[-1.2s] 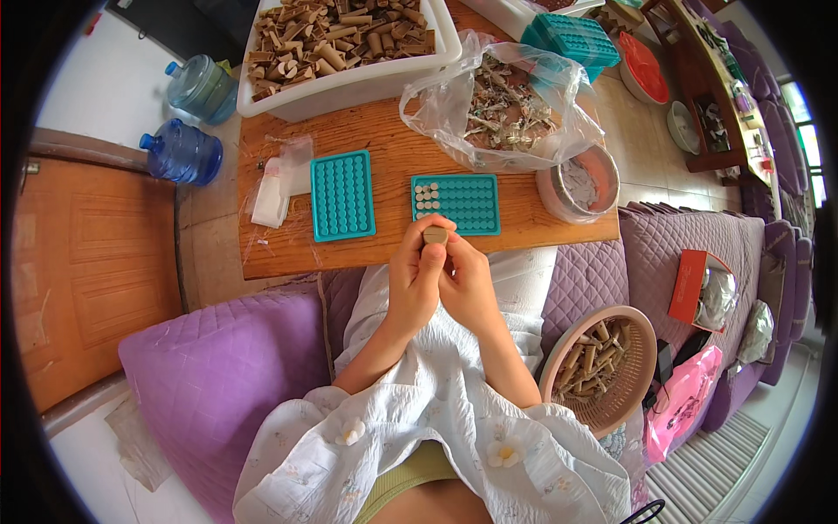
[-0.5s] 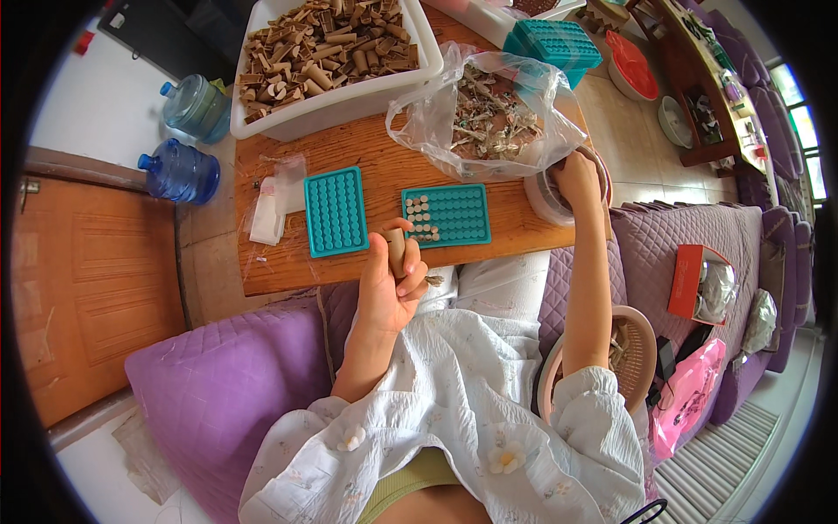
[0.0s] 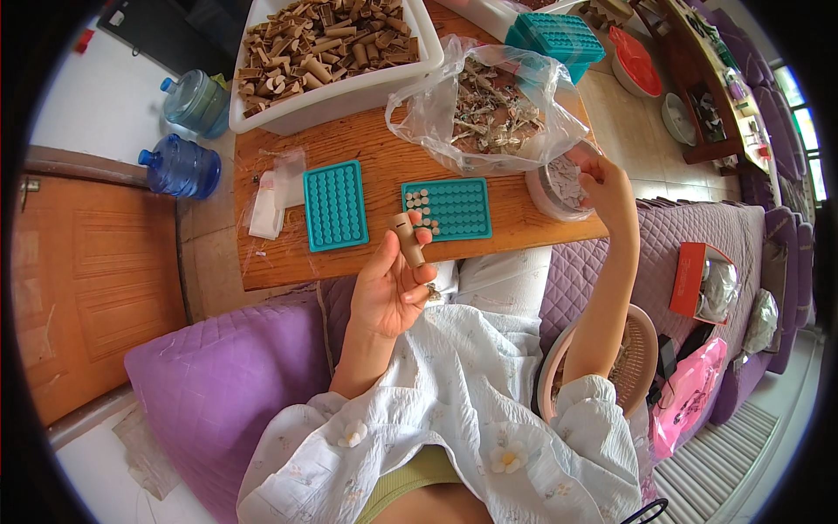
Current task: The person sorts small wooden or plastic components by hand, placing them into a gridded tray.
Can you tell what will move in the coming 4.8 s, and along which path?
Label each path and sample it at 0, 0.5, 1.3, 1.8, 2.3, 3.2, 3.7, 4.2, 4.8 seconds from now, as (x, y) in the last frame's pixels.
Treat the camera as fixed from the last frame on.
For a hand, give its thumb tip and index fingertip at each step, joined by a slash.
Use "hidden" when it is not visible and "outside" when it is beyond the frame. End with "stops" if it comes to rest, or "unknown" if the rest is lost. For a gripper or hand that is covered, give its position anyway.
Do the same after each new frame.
brown cardboard tube: (410, 244) (421, 251) (438, 266) (441, 270) (450, 279) (471, 319) (483, 310) (497, 308) (521, 305)
small metal blade: hidden (548, 177) (448, 247) hidden hidden hidden hidden hidden hidden
crumpled wrapper strip: (433, 292) (449, 285) (456, 311) (457, 305) hidden hidden hidden (497, 253) (512, 274)
left hand: (381, 232)/(414, 215) (396, 238)/(423, 222) (409, 250)/(445, 239) (425, 256)/(442, 247) (444, 279)/(454, 253) (471, 335)/(447, 307) (482, 328)/(451, 322) (493, 330)/(476, 326) (531, 330)/(538, 281)
right hand: (585, 176)/(584, 167) (567, 190)/(562, 186) (464, 248)/(458, 239) (463, 256)/(455, 250) (469, 269)/(470, 264) (495, 323)/(490, 302) (507, 299)/(508, 278) (526, 298)/(474, 291) (511, 304)/(504, 293)

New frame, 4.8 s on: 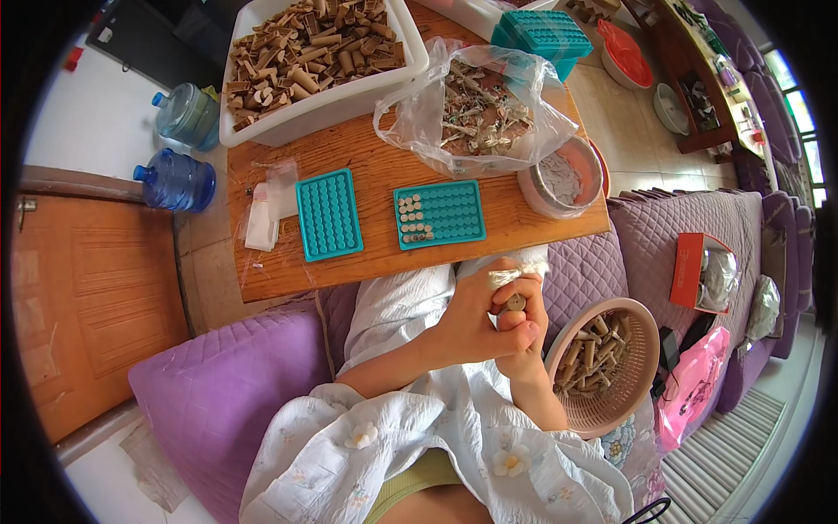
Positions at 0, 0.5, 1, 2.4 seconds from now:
left hand: (526, 331)/(531, 282) (548, 284)/(557, 287) (577, 342)/(583, 328) (365, 55)/(365, 50)
right hand: (504, 307)/(497, 296) (556, 314)/(574, 276) (552, 294)/(561, 257) (489, 87)/(487, 81)

